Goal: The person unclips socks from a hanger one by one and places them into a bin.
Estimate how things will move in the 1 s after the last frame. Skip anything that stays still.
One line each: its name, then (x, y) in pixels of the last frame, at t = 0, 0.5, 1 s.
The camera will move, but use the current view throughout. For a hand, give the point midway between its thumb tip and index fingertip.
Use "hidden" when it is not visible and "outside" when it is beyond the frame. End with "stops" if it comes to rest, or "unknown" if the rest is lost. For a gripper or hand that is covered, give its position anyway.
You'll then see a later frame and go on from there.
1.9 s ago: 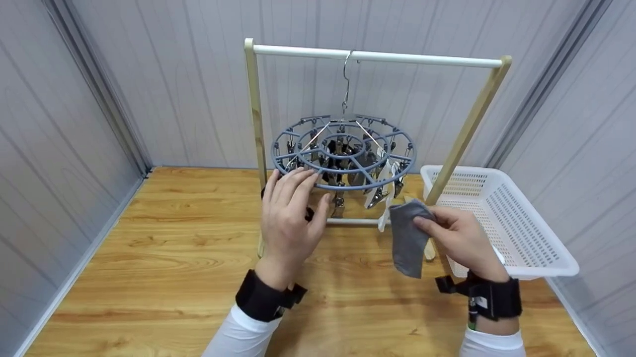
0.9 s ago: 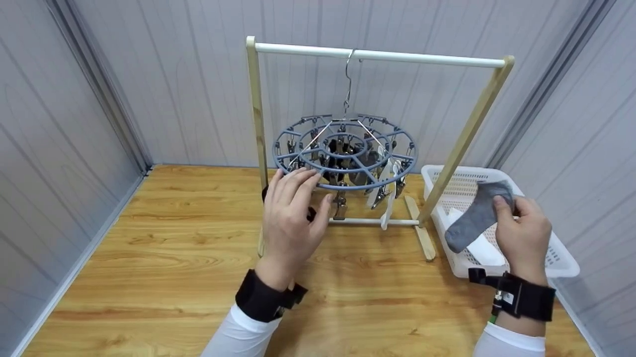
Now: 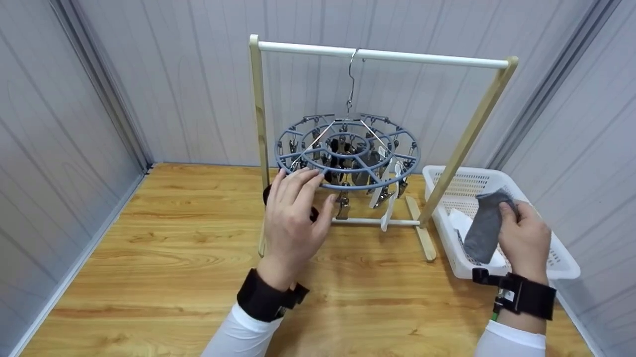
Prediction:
gray sock: (485, 225) (474, 234) (468, 235)
right hand: (500, 203) (477, 219) (470, 217)

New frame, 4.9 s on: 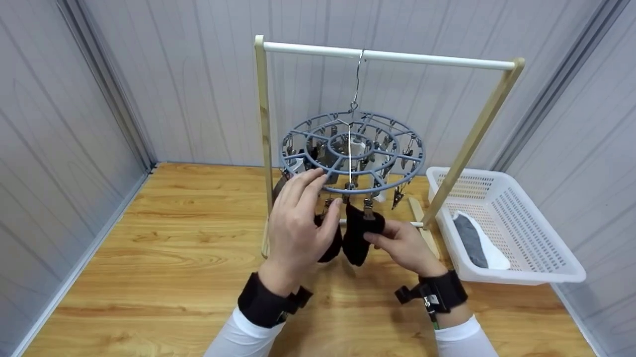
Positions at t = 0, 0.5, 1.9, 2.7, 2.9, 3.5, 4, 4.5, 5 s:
black sock: (360, 234) (361, 238) (361, 242) (359, 244) (352, 243) (357, 245) (360, 245) (369, 248) (378, 245)
left hand: (330, 185) (348, 204) (361, 206) (360, 210) (359, 210) (360, 209) (358, 209) stops
right hand: (360, 234) (359, 236) (355, 240) (356, 241) (356, 241) (356, 238) (357, 239) (369, 242) (378, 240)

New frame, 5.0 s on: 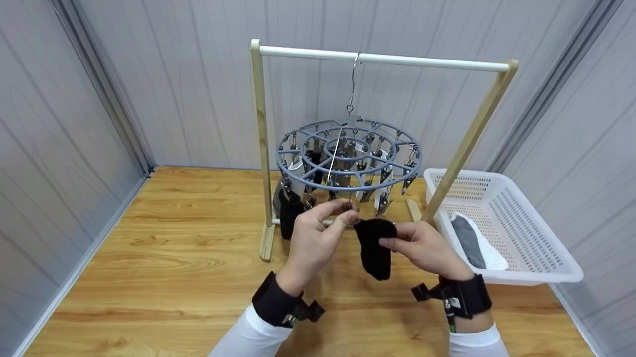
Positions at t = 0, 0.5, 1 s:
left hand: (353, 207) (345, 205) (324, 187)

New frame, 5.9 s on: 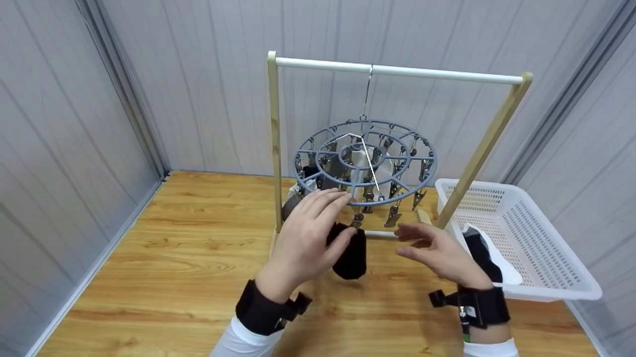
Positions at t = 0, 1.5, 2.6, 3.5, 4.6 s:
black sock: (349, 253) (365, 262) (365, 265) (367, 267) (371, 269)
left hand: (348, 209) (363, 223) stops
right hand: (393, 235) (360, 251) (357, 253) (358, 256) (364, 260)

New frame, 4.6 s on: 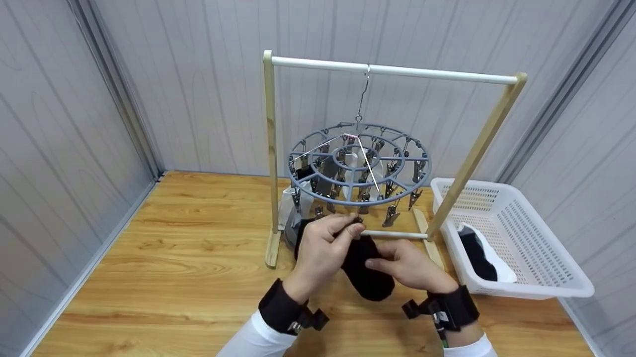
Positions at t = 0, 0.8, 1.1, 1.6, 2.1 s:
black sock: (368, 269) (399, 254) (403, 250) (409, 246) (415, 244)
left hand: (361, 221) (361, 222) (364, 223) (357, 218) (335, 198)
right hand: (360, 260) (403, 249) (406, 244) (409, 239) (415, 234)

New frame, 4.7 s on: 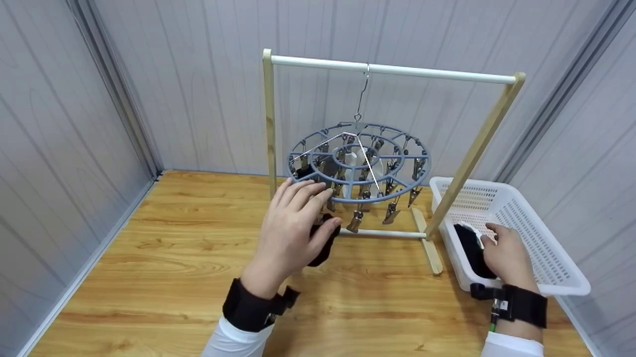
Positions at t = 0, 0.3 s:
right hand: (482, 228) (473, 217)

